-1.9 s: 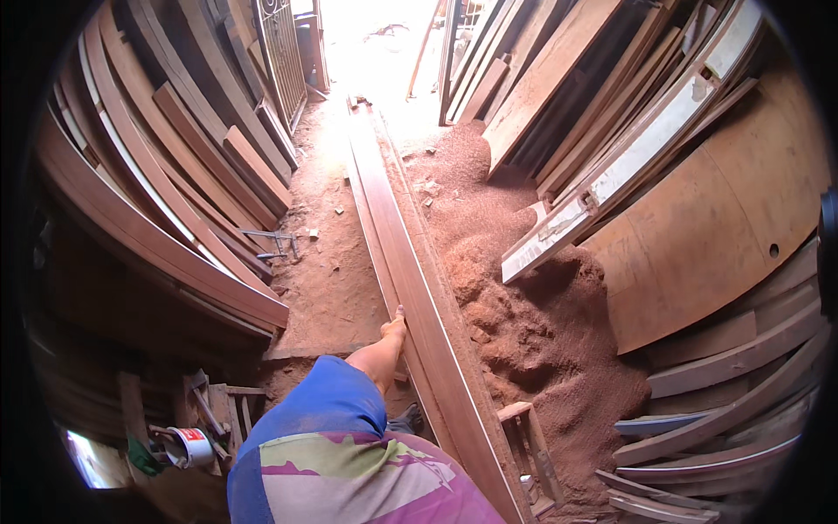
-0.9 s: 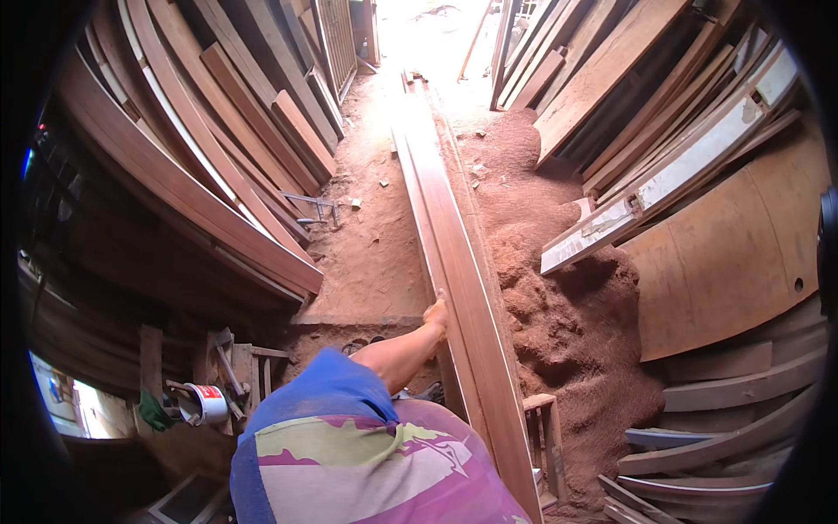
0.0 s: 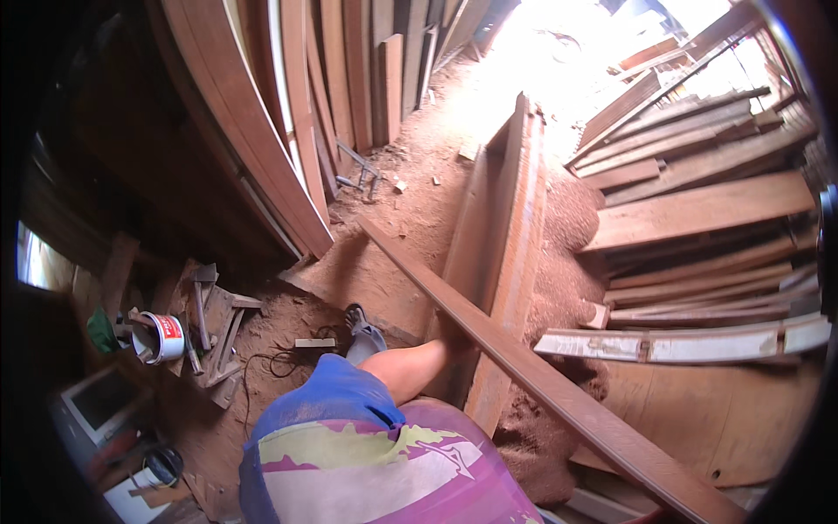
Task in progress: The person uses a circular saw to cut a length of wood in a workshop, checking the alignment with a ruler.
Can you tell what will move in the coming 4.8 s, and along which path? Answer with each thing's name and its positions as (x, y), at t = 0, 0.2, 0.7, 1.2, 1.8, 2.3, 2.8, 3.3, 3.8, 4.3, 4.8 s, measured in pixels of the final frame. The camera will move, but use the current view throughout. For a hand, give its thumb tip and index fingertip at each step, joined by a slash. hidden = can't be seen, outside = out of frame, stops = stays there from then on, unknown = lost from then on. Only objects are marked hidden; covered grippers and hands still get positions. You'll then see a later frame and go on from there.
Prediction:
long reddish-brown wooden plank: (524, 364) (536, 317) (518, 262) (544, 127) (503, 18) outside outside outside outside (426, 26) (426, 26)
long wooden plank with white edge: (242, 118) (242, 118) (242, 118) (242, 118) (242, 118) outside outside outside (203, 152) (532, 300) (612, 357)
left hand: (465, 318)/(476, 310) (428, 274)/(451, 301) (421, 225)/(423, 236) (436, 152)/(450, 158) (421, 106)/(444, 111) (283, 105)/(280, 113) (179, 40)/(151, 71) (169, 43)/(153, 77) (214, 131)/(207, 145) (494, 304)/(470, 285) (598, 380)/(584, 380)
right hand: (625, 378)/(631, 372) (630, 298)/(634, 294) (602, 106)/(603, 109) outside outside unknown

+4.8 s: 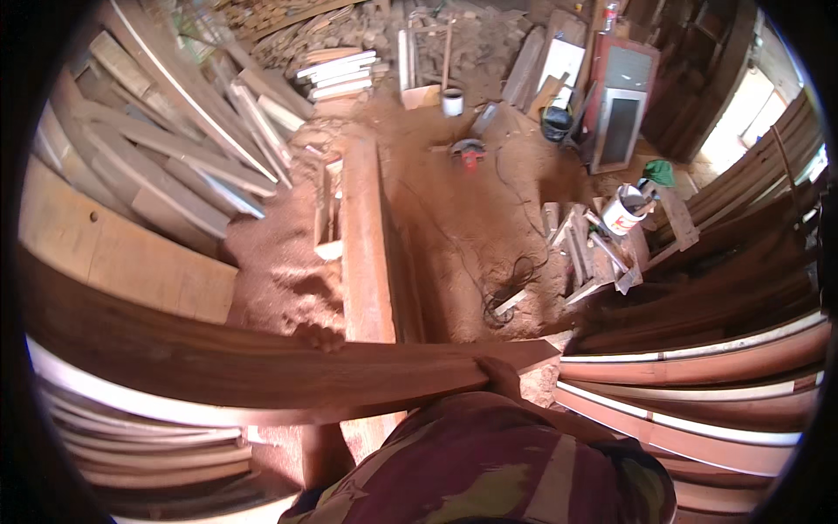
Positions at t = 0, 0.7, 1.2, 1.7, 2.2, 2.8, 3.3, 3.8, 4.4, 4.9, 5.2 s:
long wooden plank with white edge: (295, 377) (356, 351) (419, 408) (401, 389) (394, 385) (375, 400) (378, 381) (367, 280) (353, 176) (352, 189) (351, 198)
left hand: (298, 350)/(315, 347) (306, 406)/(309, 394) (430, 400)/(406, 384) (413, 383)/(413, 364) (378, 366)/(398, 357) (372, 346)/(362, 347) (396, 387)/(379, 391) (352, 358)/(335, 360) (360, 162)/(336, 153) (347, 184)/(328, 180) (342, 185)/(332, 190)
right hand: (475, 387)/(480, 359) (435, 275)/(413, 273) (423, 235)/(420, 233) (382, 239)/(376, 238) (369, 253)/(359, 258) (357, 281)/(346, 288) (375, 263)/(355, 275) (505, 252)/(518, 256) (532, 224)/(537, 230) (537, 176)/(539, 181) (518, 171)/(521, 174)

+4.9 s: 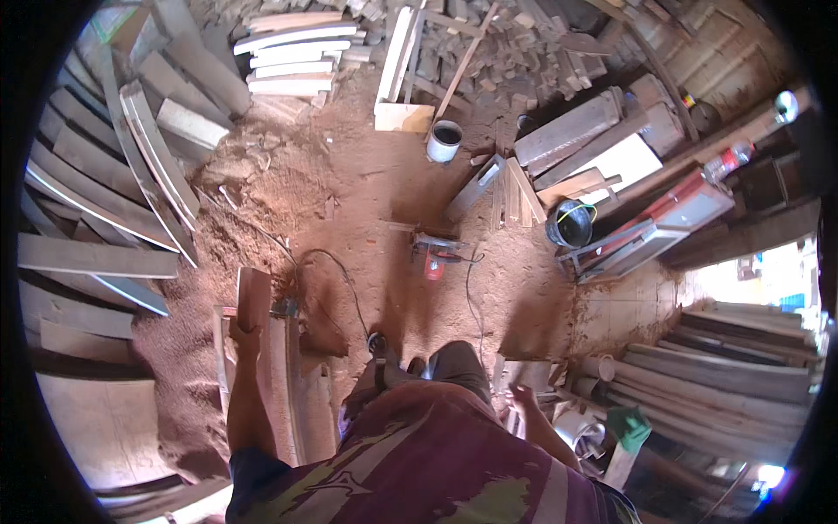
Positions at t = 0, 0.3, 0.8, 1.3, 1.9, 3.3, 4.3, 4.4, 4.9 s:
long wooden plank with white edge: (259, 380) (261, 415) (260, 451) (258, 448) (277, 432) (277, 478) stops
red and silver circular saw: (433, 255) (433, 255) (434, 248) (429, 252) (273, 235) (200, 287) stops
left hand: (257, 327)/(233, 313) (249, 335)/(238, 331) (253, 355)/(229, 351) (262, 347)/(236, 345) (265, 319)/(243, 314) (200, 309)/(197, 306) stops
right hand: (507, 383)/(506, 388) (492, 330)/(495, 333) (453, 283)/(452, 269) (441, 262)/(440, 257) (301, 239)/(306, 237) (260, 272)/(274, 265) (252, 288)/(219, 202) stops

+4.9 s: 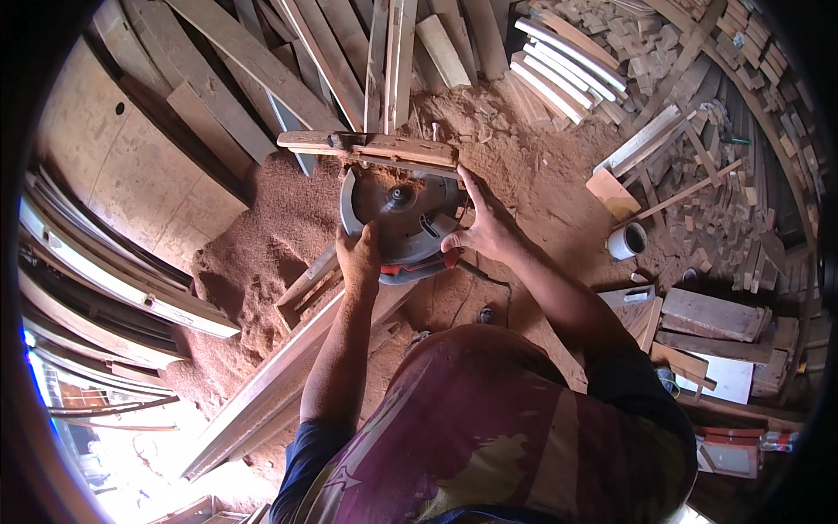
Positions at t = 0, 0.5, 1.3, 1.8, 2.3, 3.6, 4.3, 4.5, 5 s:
long wooden plank with white edge: (281, 369) (281, 369) (281, 369) (281, 369) (281, 369) (320, 351) stops
red and silver circular saw: (399, 212) (395, 213) (395, 212) (409, 203) (425, 193) (511, 180) (488, 196) (474, 201) (466, 201)
left hand: (371, 223)/(364, 217) (370, 224)/(362, 219) (371, 223)/(357, 215) (389, 218)/(374, 215) (409, 198)/(385, 204) (443, 248)/(393, 256) (444, 242)/(440, 242) (444, 234)/(441, 244) (438, 241)/(437, 243)
right hand: (441, 251)/(465, 164) (438, 249)/(466, 164) (456, 230)/(461, 228) (483, 210)/(478, 244) (423, 268)/(406, 234) (530, 177)/(523, 169) (514, 187)/(493, 181) (504, 204)/(477, 190) (491, 194)/(468, 192)

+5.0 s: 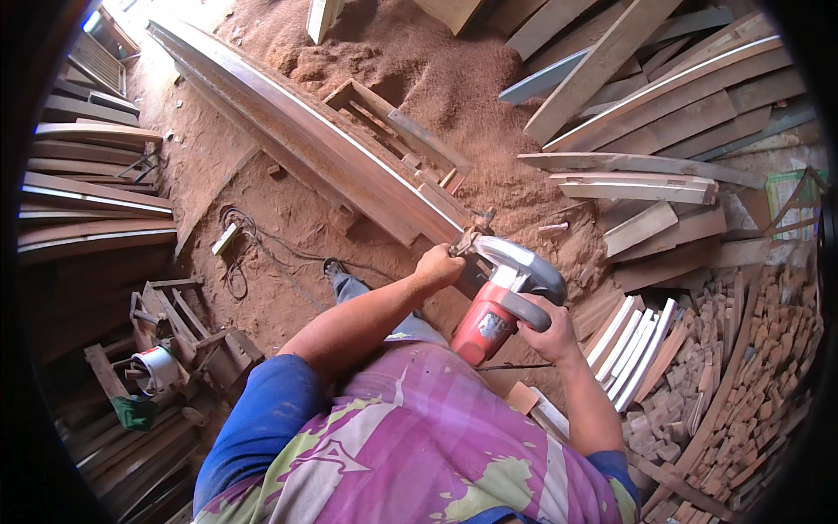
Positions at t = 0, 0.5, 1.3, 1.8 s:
red and silver circular saw: (507, 291) (508, 291) (524, 319) (525, 317)
left hand: (457, 261)/(454, 257) (458, 261)/(455, 257) (410, 228)/(415, 201) (407, 223)/(421, 194)
right hand: (521, 323)/(520, 297) (522, 322)/(521, 297) (536, 348)/(540, 327) (533, 346)/(539, 324)

